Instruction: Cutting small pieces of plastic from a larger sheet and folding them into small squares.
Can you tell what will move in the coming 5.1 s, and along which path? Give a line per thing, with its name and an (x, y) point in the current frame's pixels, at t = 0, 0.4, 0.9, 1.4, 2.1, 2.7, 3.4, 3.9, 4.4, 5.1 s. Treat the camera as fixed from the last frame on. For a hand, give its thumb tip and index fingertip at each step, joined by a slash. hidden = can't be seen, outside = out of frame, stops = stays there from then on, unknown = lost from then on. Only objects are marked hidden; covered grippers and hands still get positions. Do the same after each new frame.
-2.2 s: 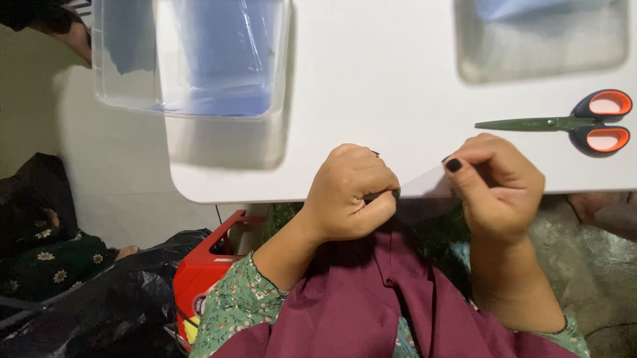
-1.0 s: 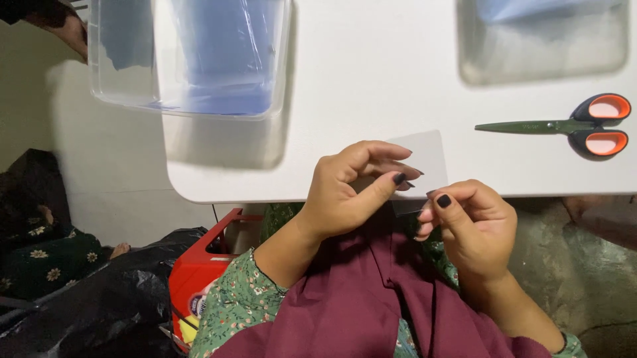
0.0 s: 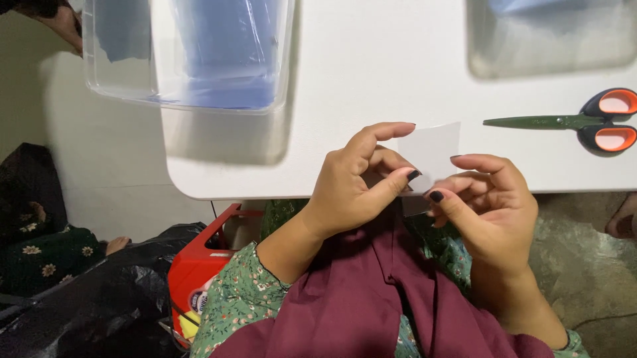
scissors with black and orange handles: (574, 121) (574, 121) (581, 139) (503, 244) (467, 247) (462, 240) (450, 243) (450, 249) stops
small folded clear plastic piece: (428, 164) (409, 152) (411, 140) (404, 115) (403, 121) (408, 145) (400, 156) (402, 165) (398, 171) (401, 176)
left hand: (407, 173)/(408, 132) (399, 166)/(401, 130) (405, 163)/(415, 118) (409, 158)/(410, 118) (408, 166)/(415, 119) (425, 191)/(421, 150) (417, 200)/(413, 165) (416, 209)/(413, 178) (414, 212)/(410, 183) (417, 217)/(412, 188)
right hand: (436, 192)/(456, 167) (532, 156)/(523, 145) (599, 158)/(612, 134) (480, 283)/(482, 245) (500, 312)/(443, 250) (499, 303)/(440, 253) (478, 302)/(437, 262) (474, 307)/(435, 271) stops

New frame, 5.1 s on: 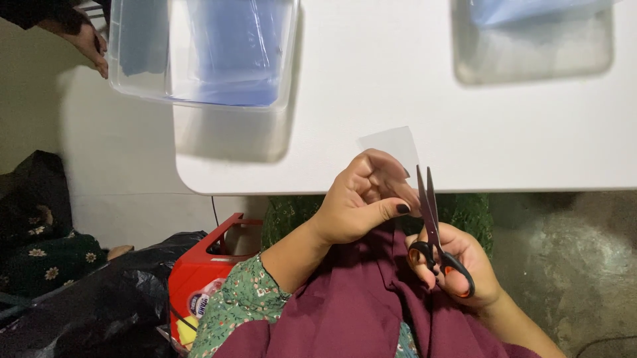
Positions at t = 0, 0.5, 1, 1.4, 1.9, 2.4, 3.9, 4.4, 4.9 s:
scissors with black and orange handles: (433, 232) (429, 229) (429, 229) (428, 223) (428, 220) (429, 217) (431, 219) (417, 249) (425, 240)
small folded clear plastic piece: (391, 167) (391, 171) (390, 173) (393, 175) (395, 176) (398, 178) (400, 187) (398, 215) (407, 210)
left hand: (407, 206)/(401, 178) (405, 209)/(404, 181) (406, 210)/(403, 182) (405, 212)/(403, 182) (408, 211)/(404, 186) (409, 212)/(409, 186) (409, 220)/(407, 201) (394, 222)/(406, 186) (401, 197)/(398, 198)
right hand: (455, 283)/(426, 262) (445, 279)/(418, 254) (454, 280)/(416, 253) (449, 274)/(409, 240) (446, 269)/(412, 245) (447, 268)/(411, 195) (452, 273)/(403, 222) (435, 295)/(422, 270) (443, 288)/(409, 251)

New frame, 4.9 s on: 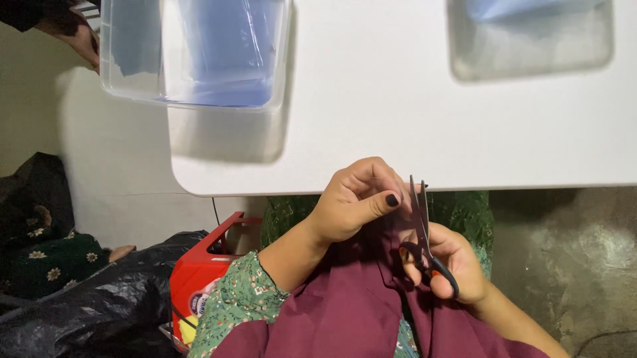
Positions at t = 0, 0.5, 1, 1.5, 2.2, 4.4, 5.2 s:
scissors with black and orange handles: (423, 240) (421, 238) (418, 236) (418, 237) (524, 155) (503, 120) (503, 120)
small folded clear plastic piece: (403, 211) (403, 212) (402, 211) (402, 211) (405, 206) (624, 36) hidden
clear plastic sheet: hidden hidden hidden hidden hidden (213, 65) (346, 135)
left hand: (398, 198)/(394, 199) (398, 201)/(394, 201) (399, 201)/(393, 199) (399, 199)/(395, 199) (404, 193)/(399, 194) (191, 115)/(205, 115) (339, 197)/(351, 190)
right hand: (441, 288)/(407, 251) (439, 287)/(403, 244) (436, 284)/(405, 255) (433, 285)/(408, 257) (539, 174)/(554, 156) (605, 46)/(614, 14) (404, 196)/(418, 172)

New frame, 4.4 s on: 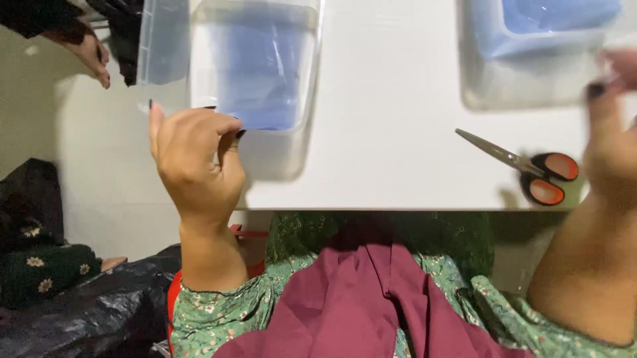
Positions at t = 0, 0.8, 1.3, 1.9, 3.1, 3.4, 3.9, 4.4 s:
clear plastic sheet: (249, 85) (373, 153) (424, 191) (450, 170) (420, 160) (416, 162) (415, 163) (416, 157)
left hand: (224, 129)/(239, 130) (367, 210)/(376, 203) (361, 181)/(352, 184) (371, 179)/(372, 162) (379, 177)/(370, 140) (379, 177)/(370, 141) (379, 177)/(371, 140) (374, 167)/(374, 130)
right hand: (599, 82)/(606, 56) (421, 211)/(437, 188) (523, 205)/(540, 204) (562, 167)/(578, 161) (395, 204)/(400, 180) (389, 206)/(394, 185) (387, 204)/(393, 184) (386, 202)/(393, 173)

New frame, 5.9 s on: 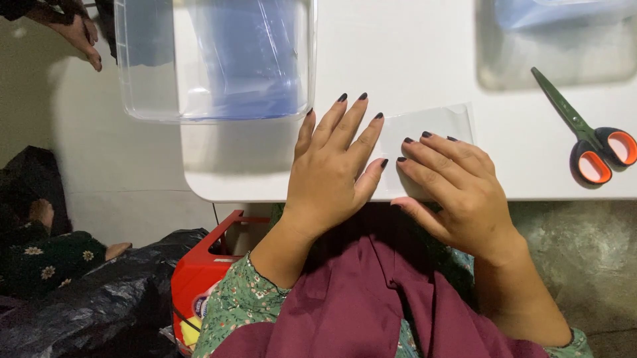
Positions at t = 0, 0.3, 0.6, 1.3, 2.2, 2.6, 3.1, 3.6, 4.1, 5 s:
left hand: (381, 160)/(381, 121) (380, 159)/(382, 121) (387, 164)/(382, 122) (387, 164)/(384, 124) (389, 163)/(380, 118) (393, 168)/(377, 117) (396, 170)/(376, 116) (378, 171)/(378, 148) (385, 174)/(378, 146) (390, 198)/(381, 167)
right hand: (395, 197)/(403, 165) (395, 198)/(403, 165) (396, 197)/(403, 166) (403, 192)/(410, 169) (441, 167)/(442, 148) (435, 169)/(432, 153) (429, 173)/(426, 154) (427, 173)/(427, 154) (429, 174)/(428, 157) (434, 175)/(432, 160)

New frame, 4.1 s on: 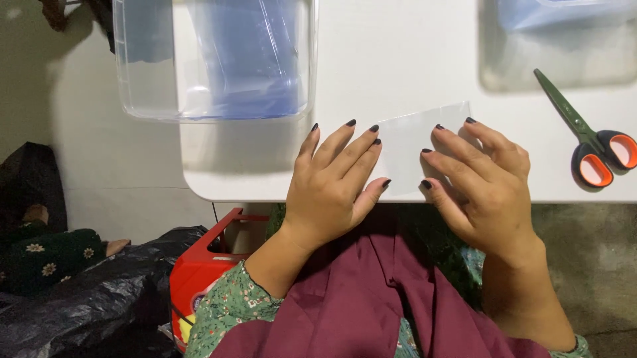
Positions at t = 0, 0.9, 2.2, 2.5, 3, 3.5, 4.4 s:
clear plastic sheet: (424, 148) (429, 149) (428, 150) (428, 150) (426, 145) (429, 148) (448, 156)
left hand: (385, 175)/(377, 147) (389, 199)/(380, 168) (412, 218)/(418, 179) (400, 196)/(415, 179) (407, 187)/(413, 175) (392, 174)/(396, 161) (421, 208)/(373, 119)
right hand: (429, 175)/(428, 158) (433, 177)/(431, 161) (431, 179)/(428, 160) (431, 182)/(427, 161) (430, 180)/(425, 158) (429, 179)/(429, 163) (490, 157)/(542, 116)

